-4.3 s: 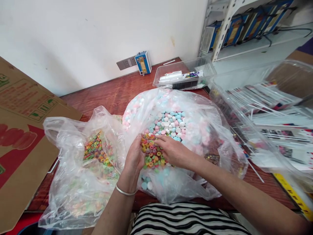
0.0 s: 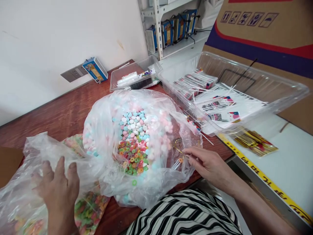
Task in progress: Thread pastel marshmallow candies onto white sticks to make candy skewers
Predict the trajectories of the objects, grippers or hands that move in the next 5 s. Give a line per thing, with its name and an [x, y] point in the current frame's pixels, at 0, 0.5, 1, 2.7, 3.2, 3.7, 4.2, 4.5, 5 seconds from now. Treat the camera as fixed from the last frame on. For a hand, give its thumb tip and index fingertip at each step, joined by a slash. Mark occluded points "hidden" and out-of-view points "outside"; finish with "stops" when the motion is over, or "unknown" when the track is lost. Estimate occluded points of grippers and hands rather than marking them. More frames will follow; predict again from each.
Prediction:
clear plastic bag of gummy rings: hidden [57, 189] [48, 185] stops
clear plastic bag of pastel marshmallows: [137, 144] [137, 144] [133, 142] [142, 133] stops
white skewer stick: hidden hidden [175, 164] hidden [165, 137] [167, 134] [166, 135] [165, 135] [160, 137]
right hand: [188, 157]/[181, 154] [183, 160]/[181, 161] [173, 158]/[169, 157] unknown

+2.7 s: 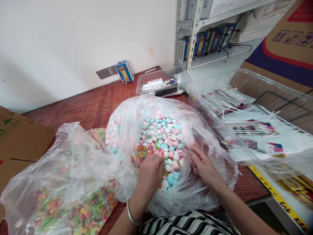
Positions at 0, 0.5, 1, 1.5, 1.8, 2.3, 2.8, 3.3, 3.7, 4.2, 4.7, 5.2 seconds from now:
white skewer stick: hidden [186, 152] [188, 150] [187, 151] [186, 150] [181, 151] [176, 153] [177, 154] [192, 164] [194, 161] [178, 154] [177, 154]
pink and white marshmallow: hidden hidden hidden [172, 143] [173, 144] [173, 144] [167, 142] [168, 143] [164, 140] [166, 142] [165, 142] [168, 144]
left hand: [164, 162]/[168, 164] [164, 151]/[166, 151] [170, 145]/[172, 143] [172, 145]/[169, 139] [172, 146]/[172, 144] [177, 146]/[173, 141] [171, 144]/[167, 140] [172, 146]/[169, 141] [168, 143]/[164, 140] [169, 145]/[165, 140] [169, 144]/[165, 141] [171, 145]/[168, 141]

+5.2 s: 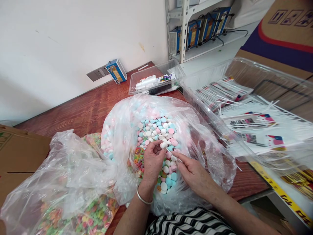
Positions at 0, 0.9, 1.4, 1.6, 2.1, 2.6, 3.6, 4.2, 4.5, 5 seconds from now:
white skewer stick: [174, 155] [175, 161] [160, 168] [160, 169] [160, 168] [163, 165] [166, 161] [174, 159] [176, 161] [183, 154]
pink and white marshmallow: [164, 145] [171, 158] [157, 166] [157, 168] [157, 166] [159, 164] [163, 158] [171, 158] [174, 159] [180, 151]
red gummy ring: hidden hidden hidden hidden hidden [149, 158] [156, 154] [166, 153] [170, 155] [177, 148]
left hand: [167, 147]/[164, 142] [170, 163]/[173, 156] [144, 158]/[148, 154] [146, 159]/[147, 159] [145, 160]/[148, 156] [148, 156]/[152, 152] [154, 151]/[157, 149] [165, 152]/[169, 152] [171, 153]/[175, 154] [161, 144]/[163, 145]
right hand: [178, 162]/[168, 152] [174, 161]/[172, 166] [163, 169]/[168, 178] [162, 169]/[167, 178] [163, 169]/[168, 179] [165, 167]/[169, 176] [167, 162]/[170, 172] [177, 164]/[173, 167] [175, 160]/[172, 166] [182, 154]/[182, 164]

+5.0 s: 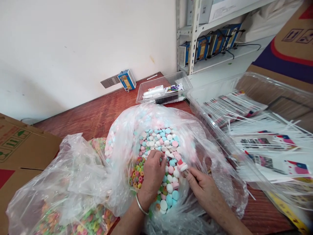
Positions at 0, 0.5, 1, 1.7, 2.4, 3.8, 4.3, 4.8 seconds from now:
white skewer stick: [186, 171] [184, 172] [180, 171] [179, 177] [178, 176] [160, 191] [160, 193] [164, 189]
pink and white marshmallow: [183, 167] [181, 168] [177, 168] [177, 173] [176, 172] [157, 188] [157, 190] [161, 186]
red gummy ring: [180, 163] [178, 164] [174, 162] [173, 168] [174, 167] [154, 184] [153, 186] [158, 182]
blue and white marshmallow: hidden [160, 150] [166, 157] [164, 155] [171, 160] [150, 181] [150, 182] [154, 178]
left hand: [164, 157]/[166, 157] [161, 150]/[159, 149] [169, 160]/[166, 152] [166, 157]/[164, 152] [170, 166]/[172, 158] [138, 178]/[143, 171] [141, 180]/[142, 178] [144, 178]/[146, 174]
right hand: [185, 171]/[185, 181] [185, 174]/[185, 184] [180, 172]/[179, 180] [178, 177]/[179, 190] [177, 177]/[176, 184] [161, 191]/[168, 203] [160, 193]/[166, 205] [164, 190]/[169, 202]

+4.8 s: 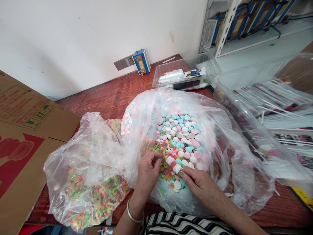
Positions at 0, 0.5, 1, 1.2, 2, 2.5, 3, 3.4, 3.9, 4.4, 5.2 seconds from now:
white skewer stick: [180, 172] [183, 171] [185, 169] [181, 167] [187, 166] [205, 157] [207, 158] [208, 157] [217, 159] [225, 160] [210, 157]
pink and white marshmallow: [177, 168] [180, 167] [182, 166] [178, 164] [186, 162] [203, 153] [205, 154] [206, 153] [215, 155] [222, 155] [207, 153]
red gummy ring: [174, 164] [176, 164] [178, 162] [176, 160] [190, 153] [200, 149] [202, 149] [203, 149] [212, 150] [220, 150] [204, 148]
blue and white marshmallow: [170, 161] [173, 160] [175, 158] [173, 154] [183, 156] [198, 145] [200, 145] [201, 145] [210, 145] [218, 145] [201, 143]
orange gummy ring: [163, 157] [166, 154] [171, 153] [171, 150] [185, 144] [196, 140] [199, 140] [200, 140] [210, 141] [218, 138] [198, 138]
pale pink and white marshmallow: hidden hidden hidden hidden hidden hidden hidden [193, 129] [197, 127] [204, 132] [190, 140]
left hand: [160, 159]/[162, 156] [164, 156]/[166, 153] [170, 155]/[170, 153] [169, 144]/[169, 143] [179, 145]/[188, 155] [173, 131]/[177, 130] [183, 131]/[188, 126] [189, 135]/[193, 133] [195, 126]/[194, 126] [199, 136]/[197, 134] [191, 142]/[187, 139]
right hand: [181, 172]/[185, 183] [183, 172]/[187, 183] [184, 171]/[187, 182] [182, 169]/[180, 176] [186, 167]/[179, 166] [204, 156]/[200, 164] [206, 157]/[201, 164] [208, 157]/[203, 164] [216, 159]/[212, 167] [223, 160]/[216, 165] [208, 160]/[204, 167]

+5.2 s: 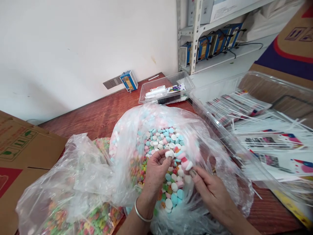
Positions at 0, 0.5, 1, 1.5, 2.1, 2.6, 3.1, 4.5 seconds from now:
white skewer stick: [190, 169] [190, 180] [188, 180] [181, 177] [171, 185] [123, 212] outside outside
pink and white marshmallow: [187, 165] [186, 176] [184, 176] [178, 173] [169, 180] [122, 205] outside outside
red gummy ring: [184, 160] [182, 171] [181, 170] [176, 169] [167, 176] [122, 201] [58, 234] [58, 234]
blue and white marshmallow: [181, 155] [178, 166] [177, 166] [173, 164] [165, 173] [121, 196] [59, 229] [59, 229]
orange gummy ring: [177, 151] [174, 161] [174, 161] [171, 159] [143, 175] [108, 195] [60, 223] [60, 223]
pale pink and white marshmallow: [170, 154] [165, 152] [169, 154] [168, 154] [162, 164] [119, 187] [60, 218] [60, 218]
left hand: [173, 155]/[170, 152] [168, 154]/[166, 150] [169, 159]/[170, 153] [162, 157]/[163, 149] [159, 159]/[164, 164] unknown
right hand: [189, 173]/[188, 180] [188, 182]/[189, 195] [185, 181]/[188, 195] [181, 181]/[179, 189] [172, 187]/[170, 190] [203, 200]/[205, 207] [193, 212]/[193, 214] [178, 181]/[176, 182]

